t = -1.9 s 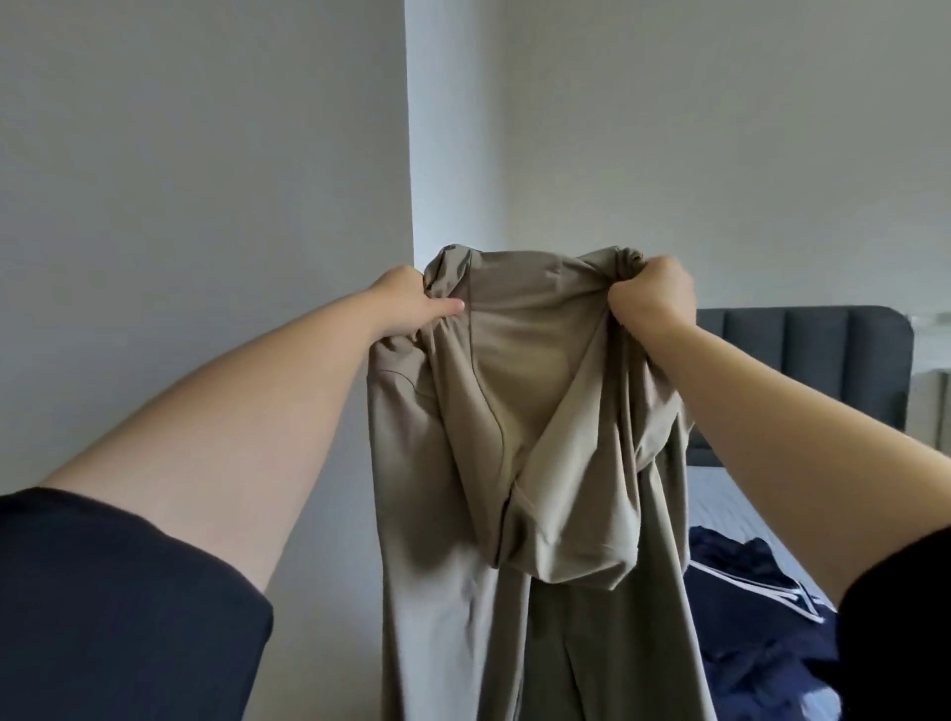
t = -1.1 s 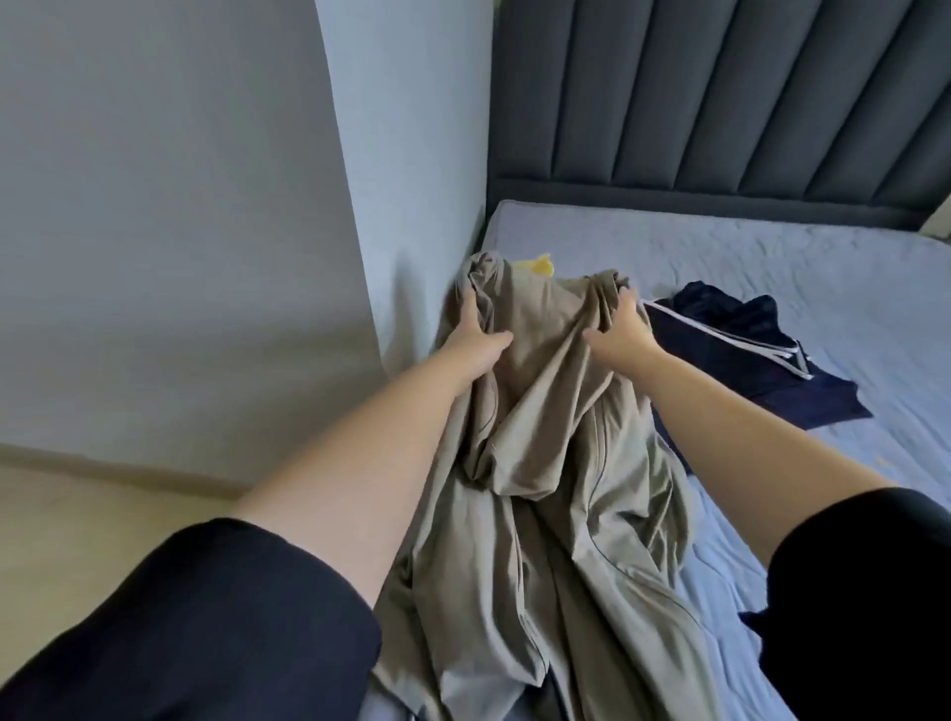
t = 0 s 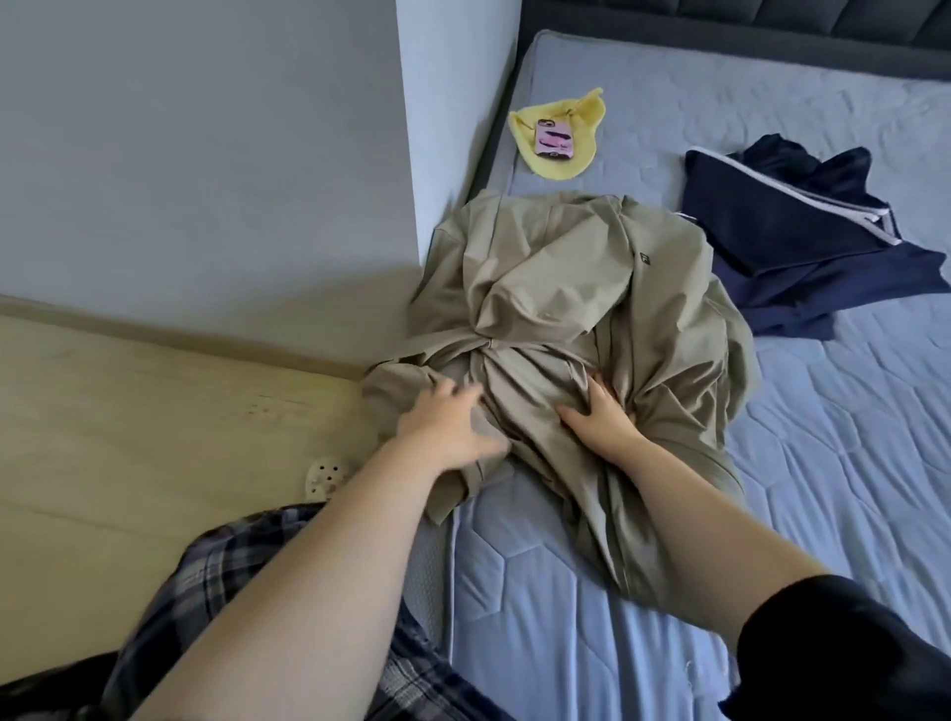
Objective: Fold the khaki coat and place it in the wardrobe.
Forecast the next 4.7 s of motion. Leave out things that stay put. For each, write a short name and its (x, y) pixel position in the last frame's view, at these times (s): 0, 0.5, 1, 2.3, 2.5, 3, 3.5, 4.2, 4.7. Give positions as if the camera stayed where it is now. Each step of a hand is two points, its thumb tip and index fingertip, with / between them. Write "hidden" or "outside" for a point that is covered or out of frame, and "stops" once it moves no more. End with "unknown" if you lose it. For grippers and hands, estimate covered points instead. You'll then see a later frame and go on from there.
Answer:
khaki hooded coat: (565, 364) (577, 375) (586, 366) (582, 380) (580, 374) (570, 360) (563, 376) (573, 379) (578, 394)
left hand: (494, 436)/(475, 389) (443, 409)/(447, 357) (481, 425)/(503, 432) (477, 412)/(475, 417) (434, 400)/(441, 377) (329, 421)/(345, 377) (512, 522)/(541, 458) (540, 481)/(570, 470) (503, 430)/(530, 434)
right hand: (554, 404)/(582, 368) (558, 491)/(566, 444) (587, 497)/(589, 484) (501, 469)/(529, 462) (567, 486)/(560, 474) (643, 505)/(625, 499) (566, 573)/(600, 492) (695, 500)/(702, 501) (650, 502)/(678, 533)

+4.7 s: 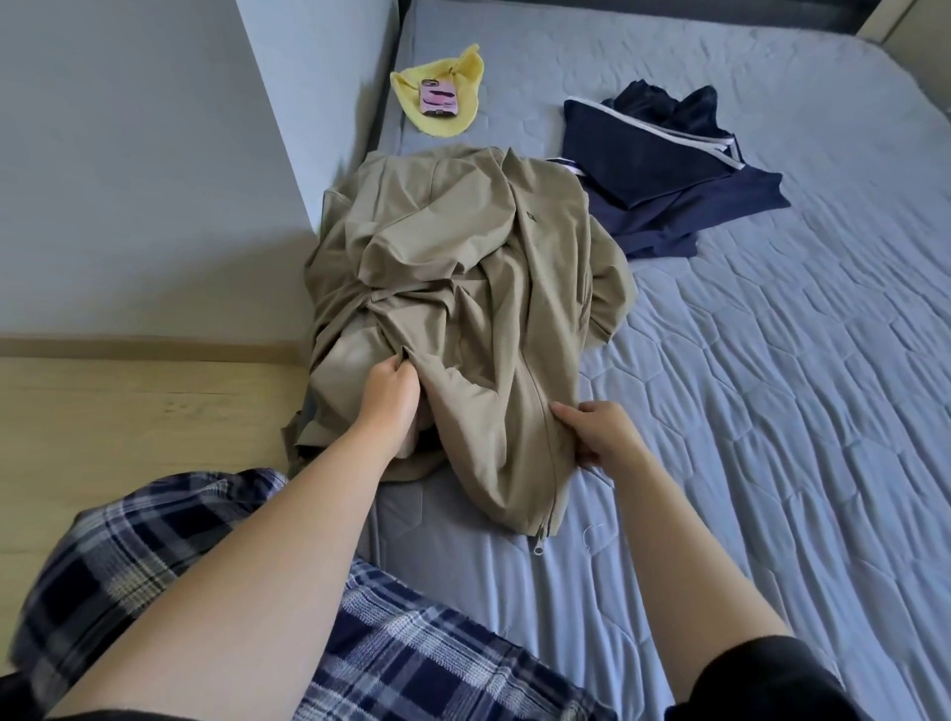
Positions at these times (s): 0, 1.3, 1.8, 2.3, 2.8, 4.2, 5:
khaki hooded coat: (468, 320) (472, 325) (470, 328) (460, 315) (455, 319) (470, 351) (450, 342)
left hand: (405, 362)/(427, 359) (302, 378)/(295, 361) (404, 411)/(346, 351) (239, 448)/(228, 414) (471, 465)/(449, 393) (436, 398)/(441, 384) (382, 344)/(368, 308)
right hand: (546, 406)/(571, 427) (666, 408)/(660, 400) (522, 501)/(532, 423) (587, 379)/(573, 389) (570, 370)/(574, 386) (544, 374)/(554, 374) (491, 251)/(491, 267)

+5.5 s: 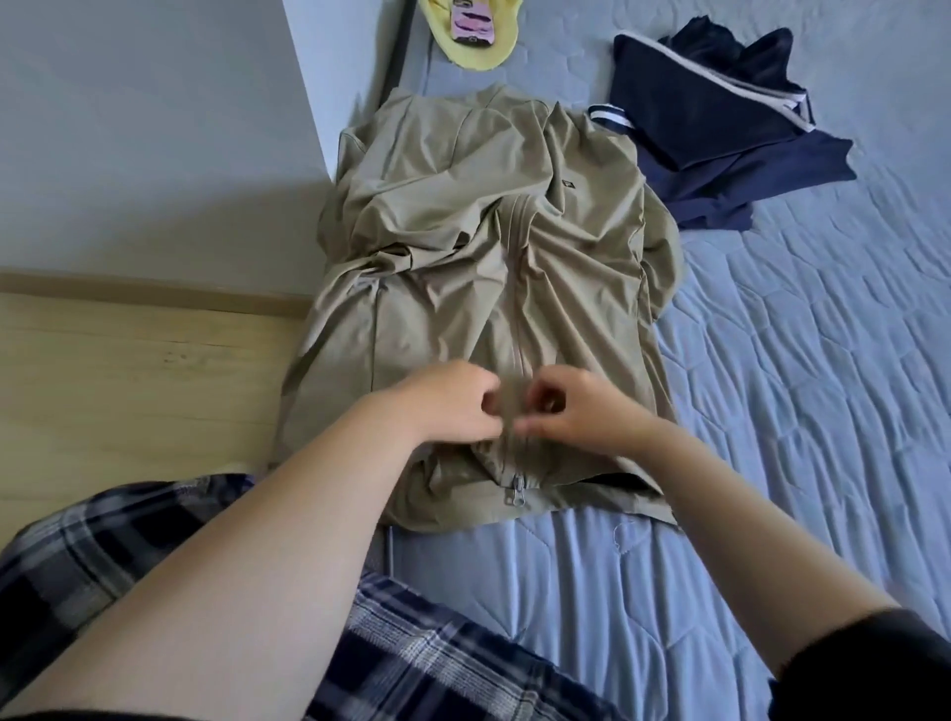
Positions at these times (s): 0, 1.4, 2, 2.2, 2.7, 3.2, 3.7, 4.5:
khaki hooded coat: (483, 305) (496, 326) (503, 325) (508, 328) (514, 321) (512, 322) (503, 328) (482, 302)
left hand: (502, 425)/(479, 415) (501, 485)/(497, 478) (468, 484)/(481, 491) (471, 493)/(483, 491) (257, 449)/(266, 433) (331, 446)/(322, 454) (392, 345)/(374, 319) (390, 228)/(398, 226)
right hand: (511, 431)/(531, 407) (697, 500)/(683, 457) (705, 489)/(697, 465) (601, 444)/(579, 429) (532, 409)/(532, 401) (535, 414)/(533, 403) (509, 358)/(517, 322) (524, 199)/(531, 190)

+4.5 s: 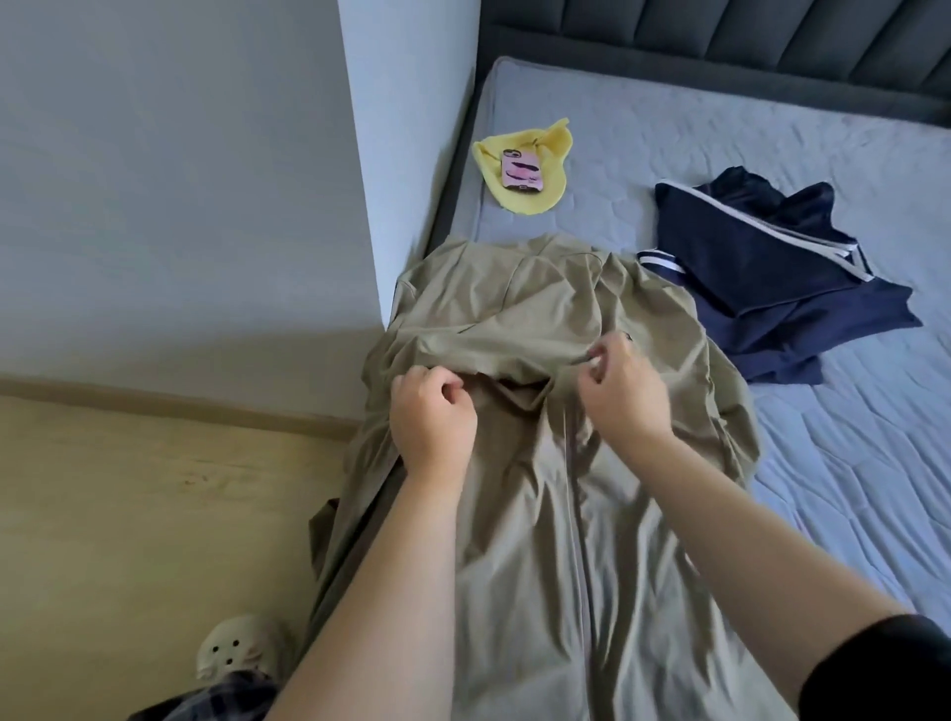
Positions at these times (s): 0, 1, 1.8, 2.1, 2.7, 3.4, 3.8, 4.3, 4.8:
khaki hooded coat: (542, 476) (534, 467) (517, 430) (512, 417) (534, 424) (543, 454) (564, 481) (564, 490) (559, 514)
left hand: (446, 391)/(454, 387) (507, 420)/(501, 389) (512, 354)/(499, 337) (524, 355)/(502, 324) (542, 410)/(521, 363) (622, 588)/(610, 519) (586, 600)/(588, 583) outside/(551, 709) (567, 636)/(569, 658)
right hand: (589, 365)/(596, 354) (583, 266)/(576, 262) (524, 303)/(530, 303) (550, 229)/(548, 232) (571, 367)/(582, 340) (702, 530)/(709, 548) (673, 583)/(687, 586) outside/(640, 684) (670, 639)/(660, 631)

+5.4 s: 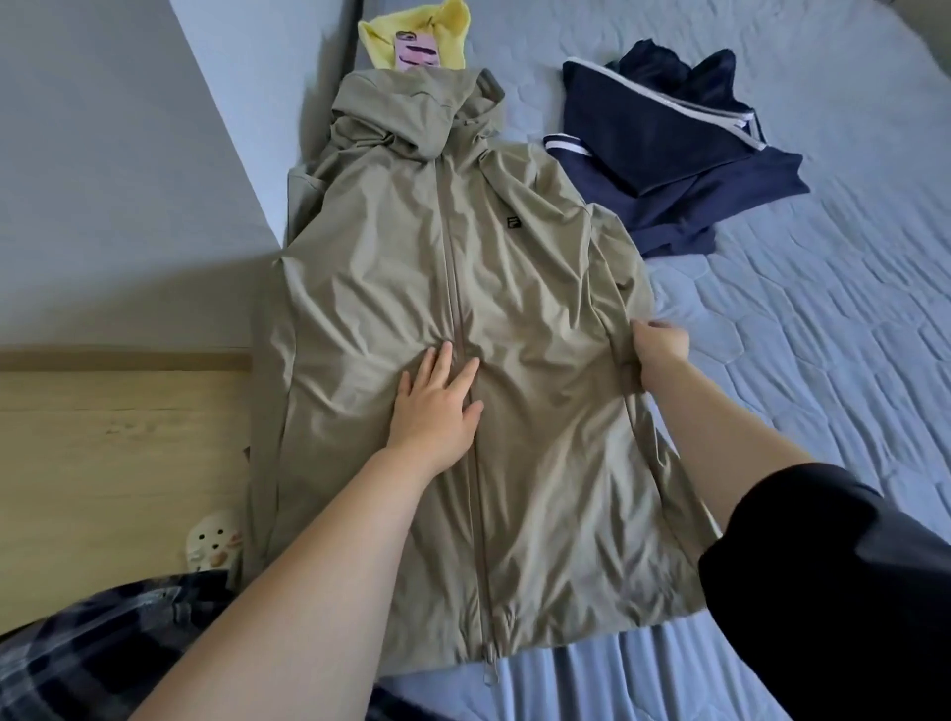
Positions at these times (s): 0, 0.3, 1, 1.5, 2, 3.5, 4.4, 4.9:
left hand: (477, 397)/(473, 351) (481, 394)/(477, 346) (482, 395)/(476, 347) (389, 319)/(412, 327) (461, 403)/(485, 383) (444, 349)/(444, 380) (428, 382)/(435, 385) (436, 344)/(450, 356)
right hand: (631, 327)/(626, 337) (749, 250)/(748, 245) (695, 261)/(690, 261) (548, 398)/(537, 377) (537, 343)/(527, 344) (572, 345)/(551, 349) (550, 371)/(544, 362) (564, 341)/(550, 316)

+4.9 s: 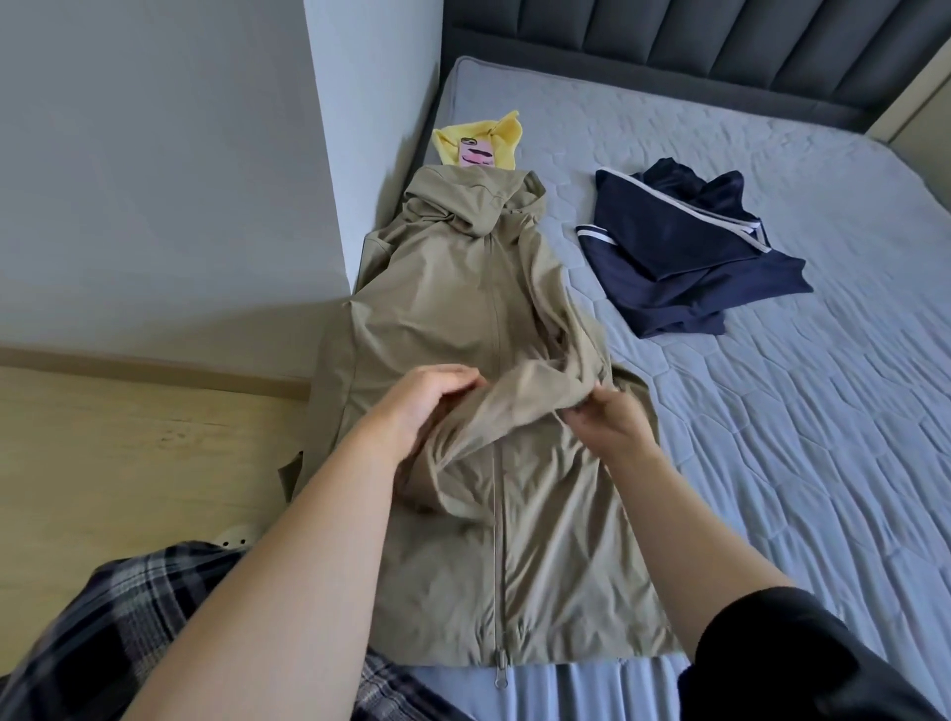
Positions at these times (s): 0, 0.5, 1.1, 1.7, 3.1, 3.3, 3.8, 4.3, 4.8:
left hand: (477, 377)/(489, 387) (533, 443)/(500, 458) (524, 398)/(512, 426) (492, 416)/(470, 427) (524, 389)/(517, 398) (510, 407)/(511, 402) (465, 451)/(461, 451) (447, 407)/(436, 381) (474, 407)/(482, 385)
right hand: (583, 394)/(571, 371) (559, 387)/(546, 389) (552, 405)/(545, 403) (556, 402)/(554, 416) (567, 349)/(560, 333) (582, 334)/(585, 325) (523, 445)/(515, 445) (616, 375)/(597, 369) (648, 285)/(612, 281)

